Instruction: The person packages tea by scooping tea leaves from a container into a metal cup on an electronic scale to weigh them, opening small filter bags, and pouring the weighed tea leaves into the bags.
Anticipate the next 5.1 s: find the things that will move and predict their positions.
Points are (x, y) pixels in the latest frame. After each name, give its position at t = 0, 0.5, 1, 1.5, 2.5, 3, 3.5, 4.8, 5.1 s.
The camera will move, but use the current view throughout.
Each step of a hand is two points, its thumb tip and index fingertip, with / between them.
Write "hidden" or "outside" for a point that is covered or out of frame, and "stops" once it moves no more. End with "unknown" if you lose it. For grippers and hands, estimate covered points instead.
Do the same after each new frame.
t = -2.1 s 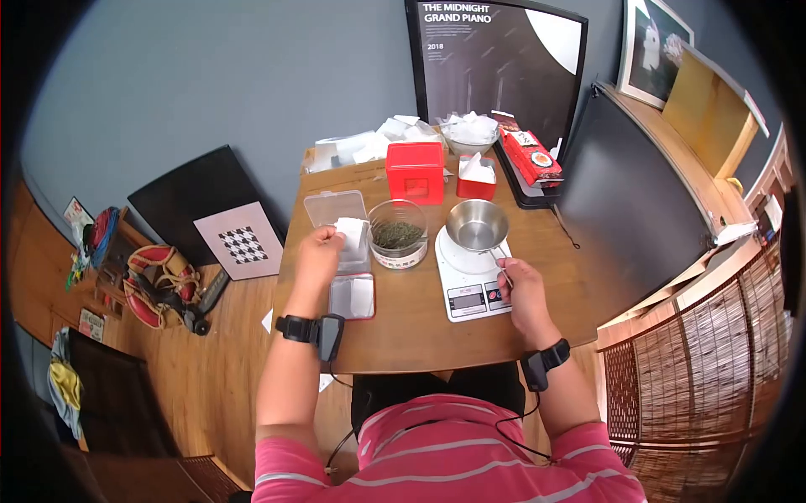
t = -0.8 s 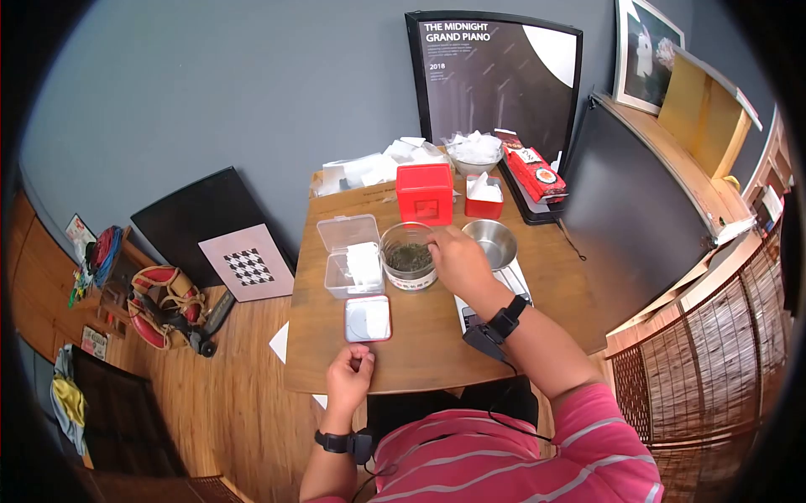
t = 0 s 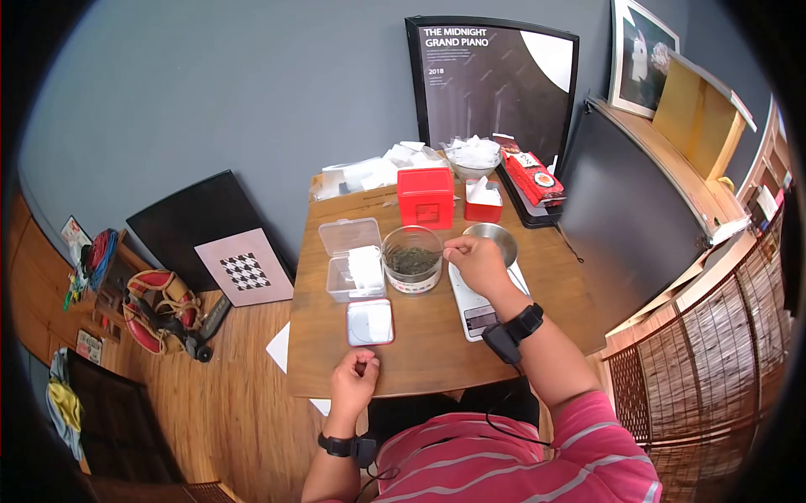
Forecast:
thin metal spoon: (426, 253) (492, 236) (516, 254) (438, 255) (432, 264) stops
white filter bag: hidden hidden (377, 317) (372, 322) (410, 354) (423, 362) (436, 376) (429, 379) (431, 372)
left hand: (376, 359)/(371, 356) (368, 335)/(358, 329) (376, 321)/(360, 311) (363, 321)/(357, 324) (415, 364)/(397, 338) (426, 369)/(416, 344) (448, 391)/(443, 359) (441, 390)/(431, 371) (448, 387)/(435, 373)
right hand: (446, 252)/(448, 247) (527, 238)/(525, 235) (539, 264)/(540, 255) (460, 261)/(462, 253) (423, 359)/(421, 346) (440, 363)/(438, 357) (450, 375)/(451, 371) (445, 383)/(442, 377) (510, 316)/(509, 304)

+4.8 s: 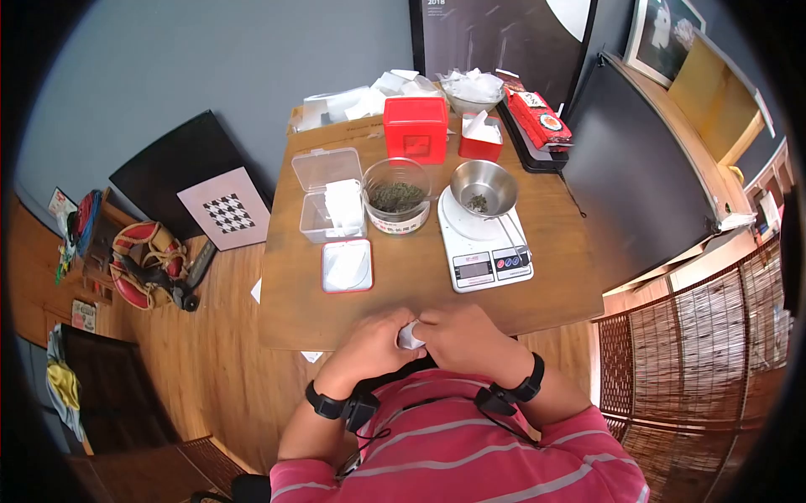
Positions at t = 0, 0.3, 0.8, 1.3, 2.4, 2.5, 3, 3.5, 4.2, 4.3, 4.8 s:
steel cup with wire handle: (484, 190) (484, 190) (492, 211) (400, 253) (379, 261) (378, 262) (466, 205) (485, 194) (491, 189) stops
white filter bag: (409, 336) (412, 327) (385, 304) (379, 291) (374, 289) (375, 288) (356, 283) (340, 194) (345, 201) stops
left hand: (422, 349)/(412, 326) (430, 346)/(416, 329) (412, 318)/(384, 307) (399, 299)/(366, 288) (394, 294)/(362, 286) (394, 293)/(362, 286) (389, 290)/(368, 274) (334, 203)/(335, 207) (329, 207)/(326, 196) (331, 198)/(328, 188) (374, 325)/(372, 319)
right hand: (426, 342)/(423, 336) (506, 271)/(506, 256) (520, 257)/(511, 249) (454, 327)/(444, 302) (431, 337)/(420, 315) (432, 338)/(423, 317) (509, 278)/(502, 280) (520, 235)/(509, 239) (452, 205)/(459, 186) (439, 204)/(448, 190) (428, 188)/(428, 182)

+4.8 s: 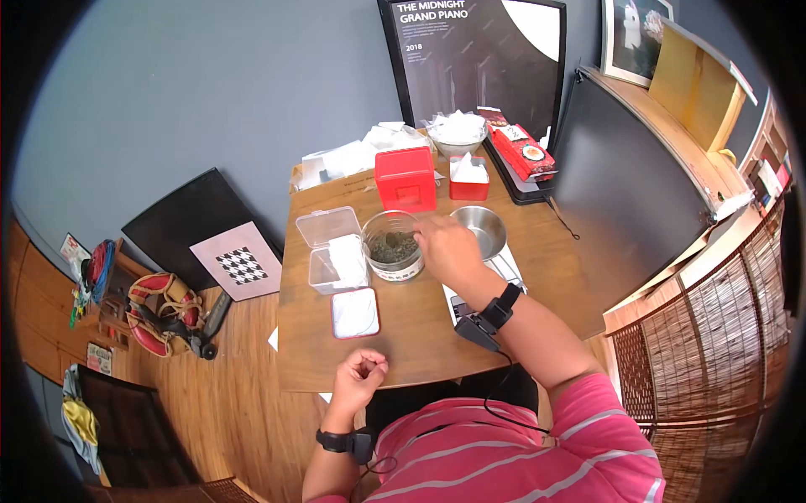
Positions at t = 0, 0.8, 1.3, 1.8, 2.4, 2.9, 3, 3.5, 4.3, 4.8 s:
thin metal spoon: (405, 238) (416, 236) (426, 228) (505, 227) (466, 227) (413, 250) stops
white filter bag: (355, 312) (355, 312) (355, 312) (355, 312) (357, 309) (350, 345) (354, 346) (398, 353) (413, 352) (422, 365)
left hand: (382, 365)/(380, 359) (380, 369)/(379, 354) (380, 367)/(380, 353) (346, 319)/(338, 311) (350, 312)/(338, 296) (346, 349)/(343, 345) (351, 350)/(347, 347) (390, 359)/(391, 353) (413, 354)/(406, 351) (430, 374)/(424, 338)
right hand: (419, 238)/(419, 232) (436, 232)/(439, 225) (458, 226)/(458, 221) (540, 229)/(541, 223) (490, 236)/(494, 224) (420, 269)/(426, 246) (396, 335)/(401, 310) (409, 358)/(411, 342) (432, 361)/(430, 350) (442, 369)/(441, 360)

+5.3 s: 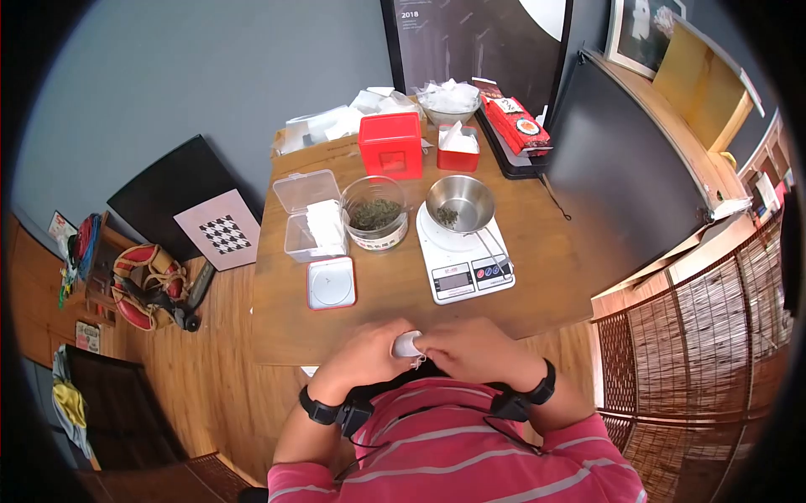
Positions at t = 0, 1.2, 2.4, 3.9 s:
steel cup with wire handle: (460, 205) (352, 283) (340, 301) (464, 204)
white filter bag: (407, 345) (350, 321) (358, 324) (324, 219)
left hand: (414, 359)/(411, 337) (367, 331)/(346, 311) (379, 325)/(356, 300) (308, 234)/(309, 218)
right hand: (433, 352)/(430, 348) (416, 341)/(408, 321) (418, 351)/(409, 340) (492, 246)/(480, 248)

